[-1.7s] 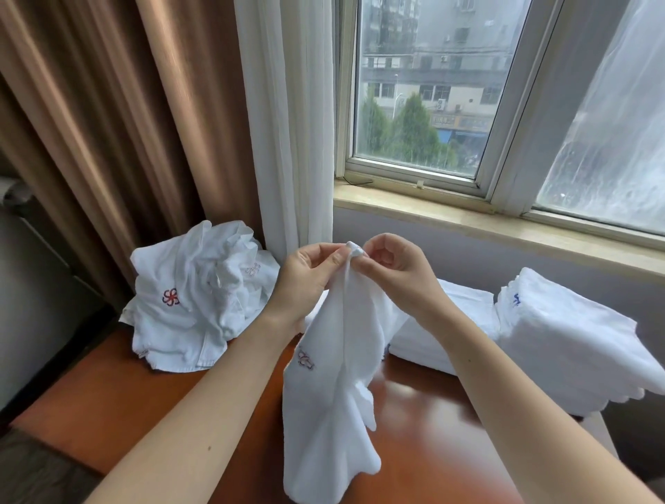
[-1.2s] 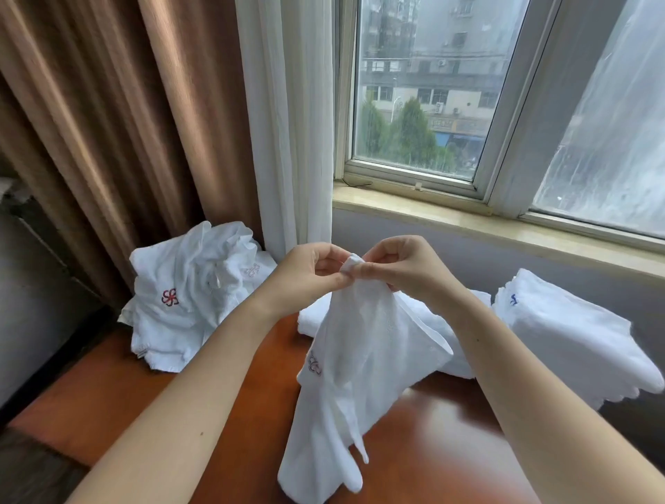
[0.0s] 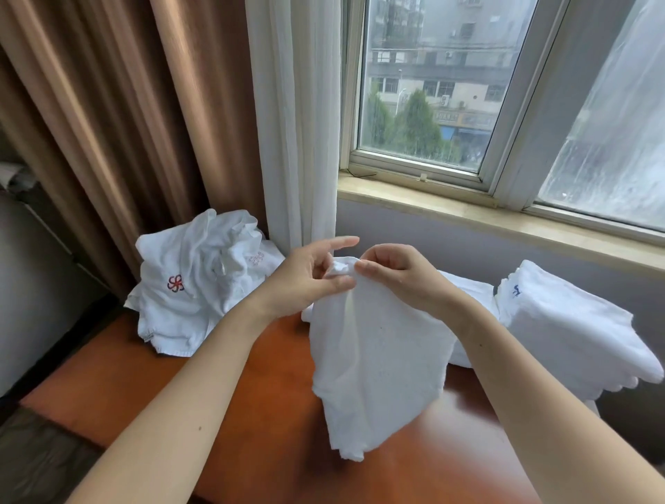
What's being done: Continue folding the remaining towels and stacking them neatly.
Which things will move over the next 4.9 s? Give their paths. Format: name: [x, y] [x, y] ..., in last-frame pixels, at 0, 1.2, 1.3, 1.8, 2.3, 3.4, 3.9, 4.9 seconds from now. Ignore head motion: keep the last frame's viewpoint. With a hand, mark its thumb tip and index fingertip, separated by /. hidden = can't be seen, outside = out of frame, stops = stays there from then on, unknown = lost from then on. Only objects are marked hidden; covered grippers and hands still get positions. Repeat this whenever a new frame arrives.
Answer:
white towel with red flower logo: [374, 353] [317, 326] [319, 322] [362, 329] [338, 340] [303, 288] [307, 403] [306, 403]
left hand: [356, 278]/[363, 242] [277, 234]/[275, 234] [278, 232]/[275, 233] [257, 218]/[257, 211] [247, 262]/[252, 265] [175, 233]/[177, 239] [200, 375]/[201, 375] [228, 361]/[226, 368]
right hand: [355, 261]/[363, 277] [369, 266]/[378, 261] [374, 252]/[382, 250] [441, 191]/[436, 188] [442, 259]/[432, 255] [414, 218]/[413, 226] [391, 352]/[391, 360] [378, 346]/[380, 354]

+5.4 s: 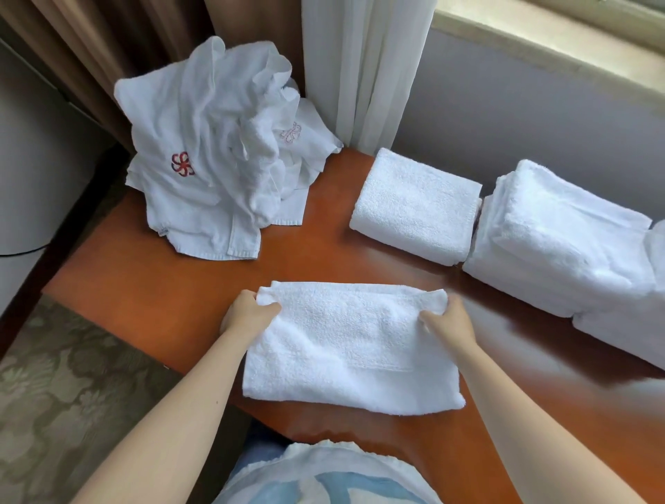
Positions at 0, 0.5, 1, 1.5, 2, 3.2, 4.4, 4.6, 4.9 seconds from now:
white towel with red flower logo: [353, 346] [346, 342] [341, 272] [342, 344] [343, 343] [348, 348] [349, 347] [347, 355] [342, 361]
left hand: [277, 304]/[266, 311] [257, 286]/[254, 287] [223, 255]/[222, 254] [234, 393]/[257, 374] [246, 367]/[236, 354] [260, 399]/[248, 423] [247, 384]/[241, 380] [222, 359]/[218, 347] [213, 334]/[222, 323]
right hand: [424, 315]/[434, 303] [435, 329]/[425, 312] [462, 295]/[461, 289] [439, 394]/[436, 385] [438, 377]/[432, 376] [458, 388]/[448, 380] [462, 377]/[460, 372] [473, 372]/[465, 367] [463, 363]/[445, 359]

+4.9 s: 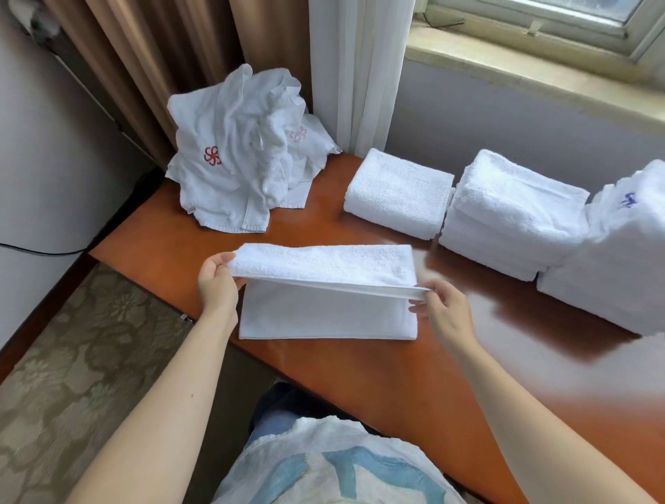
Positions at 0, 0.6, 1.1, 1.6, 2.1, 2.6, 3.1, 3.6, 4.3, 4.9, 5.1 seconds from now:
white towel with red flower logo: [327, 291] [322, 262] [320, 273] [324, 283] [326, 296] [325, 305] [322, 307] [324, 308] [355, 317] stops
left hand: [225, 266]/[233, 256] [224, 192]/[218, 190] [228, 242]/[228, 240] [241, 310]/[246, 310] [246, 329]/[244, 331] [245, 338]/[238, 336] [241, 342]/[236, 337] [244, 343]/[243, 342] [274, 319]/[267, 312] [306, 241]/[288, 257] [311, 248]/[292, 257]
right hand: [429, 296]/[413, 292] [403, 191]/[398, 180] [395, 227]/[392, 227] [409, 285]/[415, 280] [413, 307]/[419, 304] [409, 331]/[415, 327] [413, 336]/[413, 340] [397, 314]/[406, 314] [423, 331]/[425, 333] [442, 288]/[450, 302] [446, 281]/[458, 296]

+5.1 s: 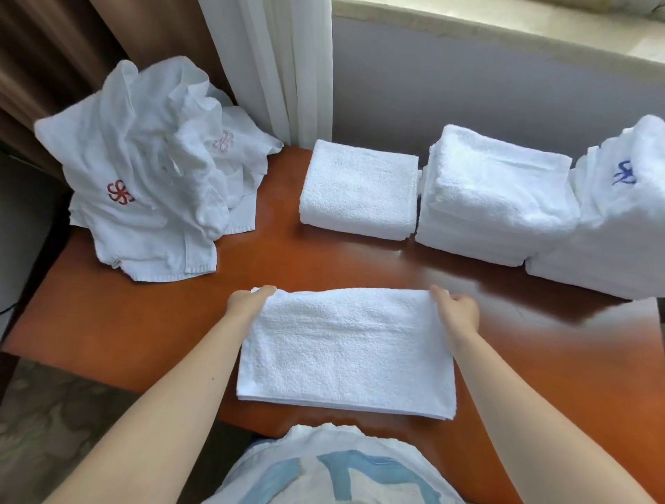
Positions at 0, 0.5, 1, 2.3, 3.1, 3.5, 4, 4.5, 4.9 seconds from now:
white towel with red flower logo: [348, 351] [346, 338] [345, 337] [313, 355] [309, 362] [317, 341] [310, 314] stops
left hand: [275, 283]/[256, 292] [275, 264]/[266, 287] [328, 303]/[325, 283] [387, 433]/[357, 364] [312, 385]/[289, 372] [275, 350]/[279, 328] [265, 304]/[258, 291] [259, 301]/[262, 319] [262, 301]/[254, 313]
right hand: [433, 288]/[450, 307] [437, 289]/[440, 298] [390, 307]/[380, 297] [369, 364]/[364, 358] [353, 347]/[356, 346] [367, 310]/[358, 302] [348, 270]/[349, 277] [347, 269]/[354, 291] [346, 271]/[357, 290]

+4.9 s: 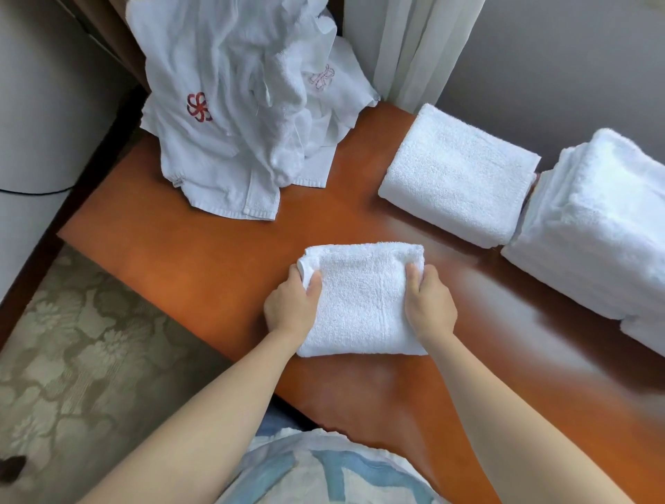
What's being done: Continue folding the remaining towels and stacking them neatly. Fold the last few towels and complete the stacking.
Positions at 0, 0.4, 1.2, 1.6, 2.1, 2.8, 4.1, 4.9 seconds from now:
white towel with red flower logo: [362, 299] [362, 292] [366, 299] [393, 315] [483, 258] [656, 165] [606, 197] [608, 197]
left hand: [315, 269]/[302, 278] [330, 301]/[296, 292] [346, 336]/[302, 285] [381, 368]/[388, 320] [483, 342]/[516, 273] outside outside [650, 225]/[629, 184]
right hand: [414, 265]/[418, 289] [420, 291]/[430, 290] [422, 350]/[432, 330] [450, 380]/[462, 323] [603, 376]/[645, 293] outside outside outside

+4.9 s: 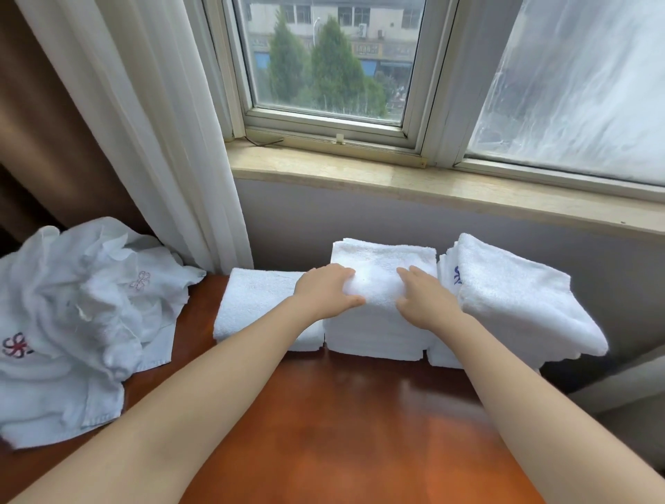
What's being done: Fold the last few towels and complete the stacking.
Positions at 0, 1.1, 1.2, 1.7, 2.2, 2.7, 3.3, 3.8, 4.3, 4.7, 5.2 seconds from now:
white towel with red flower logo: [381, 275] [400, 258] stops
white towel with red flower logo: [29, 317] [29, 317] [29, 317] [29, 317] [75, 327] [43, 327] [46, 385] [149, 457] [217, 493] [212, 492] [213, 458]
left hand: [363, 295]/[350, 274] [50, 415]/[41, 365] [33, 397]/[23, 350] [5, 306]/[0, 269] [40, 288]/[27, 259] outside [6, 354]/[25, 361] [176, 427]/[147, 441] outside/[251, 461] [215, 473]/[228, 462] [157, 418]/[159, 428]
right hand: [406, 295]/[400, 269] [135, 373]/[112, 335] [115, 359]/[93, 321] [43, 284]/[31, 252] [22, 272]/[37, 256] outside [43, 353]/[21, 360] [190, 415]/[184, 433] [299, 451]/[295, 466] [255, 444]/[255, 459] [247, 371]/[243, 382]

